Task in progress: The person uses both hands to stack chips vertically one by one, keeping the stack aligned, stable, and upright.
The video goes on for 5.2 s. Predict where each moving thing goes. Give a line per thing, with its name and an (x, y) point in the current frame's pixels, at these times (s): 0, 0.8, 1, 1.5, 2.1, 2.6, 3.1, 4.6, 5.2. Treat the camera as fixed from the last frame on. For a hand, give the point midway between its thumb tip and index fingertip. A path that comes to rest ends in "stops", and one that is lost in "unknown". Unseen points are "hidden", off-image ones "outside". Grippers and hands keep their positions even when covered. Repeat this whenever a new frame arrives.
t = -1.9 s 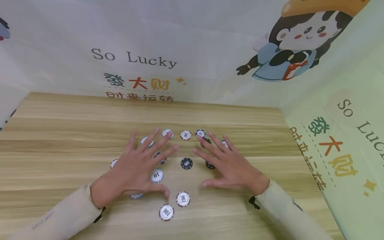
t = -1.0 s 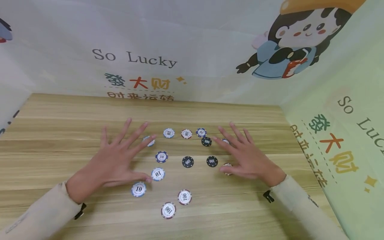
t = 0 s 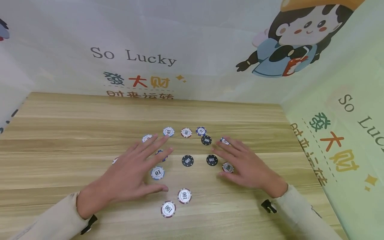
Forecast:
black 100 poker chip: (188, 161) (188, 161) (188, 161) (188, 161) (188, 161) (187, 163) (185, 168) (183, 170) (183, 170)
left hand: (168, 164) (182, 170) (179, 168) (179, 160) (177, 159) (175, 162) (176, 165) stops
right hand: (209, 158) (197, 160) (193, 159) (188, 156) (185, 157) (184, 159) (182, 164) (207, 159) (207, 158)

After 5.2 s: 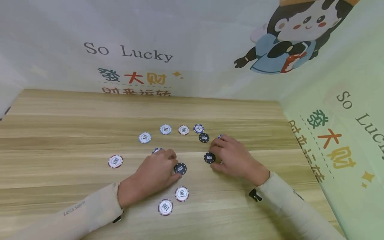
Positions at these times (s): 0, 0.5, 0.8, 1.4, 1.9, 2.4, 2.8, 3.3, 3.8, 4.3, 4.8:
black 100 poker chip: (209, 158) (208, 159) (207, 159) (195, 163) (188, 165) (183, 167) stops
left hand: (175, 165) (175, 165) (175, 165) (175, 165) (172, 166) (169, 166) (167, 164) (167, 166) (171, 165) stops
right hand: (205, 155) (204, 156) (202, 157) (190, 160) (184, 162) (179, 164) (176, 165) (176, 165) (180, 164) (190, 163) (206, 162)

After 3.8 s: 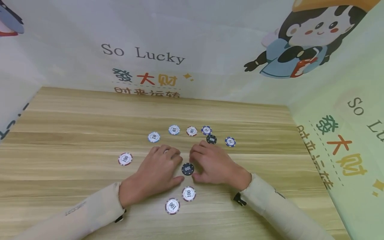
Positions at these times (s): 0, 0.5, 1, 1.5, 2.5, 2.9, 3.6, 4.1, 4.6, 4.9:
white and red 100 poker chip: (232, 164) (232, 164) (232, 164) (233, 167) (227, 167) (221, 167) (206, 165) (195, 166) (189, 168) (188, 169)
right hand: (188, 165) (197, 164) (213, 163) (225, 164) (221, 165) (216, 165) (202, 162) (192, 163) (186, 165) (185, 165)

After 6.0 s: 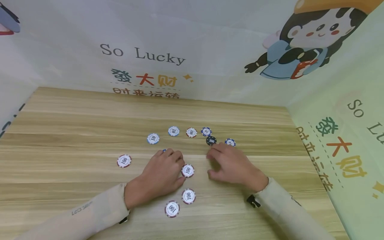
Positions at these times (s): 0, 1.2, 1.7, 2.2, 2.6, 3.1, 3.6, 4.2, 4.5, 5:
dark blue and white poker chip: (230, 143) (230, 143) (230, 144) (230, 147) (226, 152) (218, 157) (206, 162) (193, 168) (190, 170) (188, 170)
right hand: (203, 161) (223, 141) (223, 142) (223, 146) (219, 150) (210, 155) (200, 159) (188, 165) (184, 166) (183, 166)

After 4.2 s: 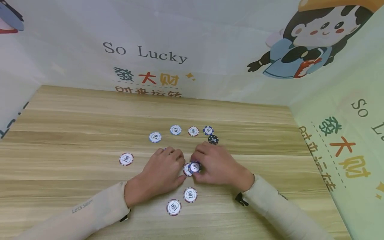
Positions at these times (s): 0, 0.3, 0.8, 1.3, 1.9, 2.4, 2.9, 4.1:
right hand: (189, 164) (186, 165) (185, 165) (185, 165) (194, 153) (204, 141) (207, 139) (207, 143)

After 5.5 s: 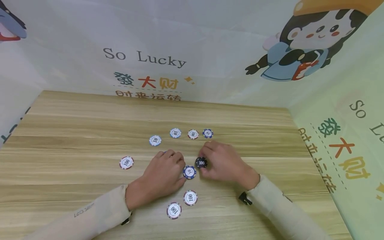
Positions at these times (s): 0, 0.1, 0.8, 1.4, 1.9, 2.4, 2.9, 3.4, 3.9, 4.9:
black 100 poker chip: (201, 163) (200, 163) (191, 170) stops
right hand: (196, 160) (195, 160) (187, 166) (186, 168) (186, 168) (186, 167) (195, 151) (201, 136) (202, 133) (203, 138)

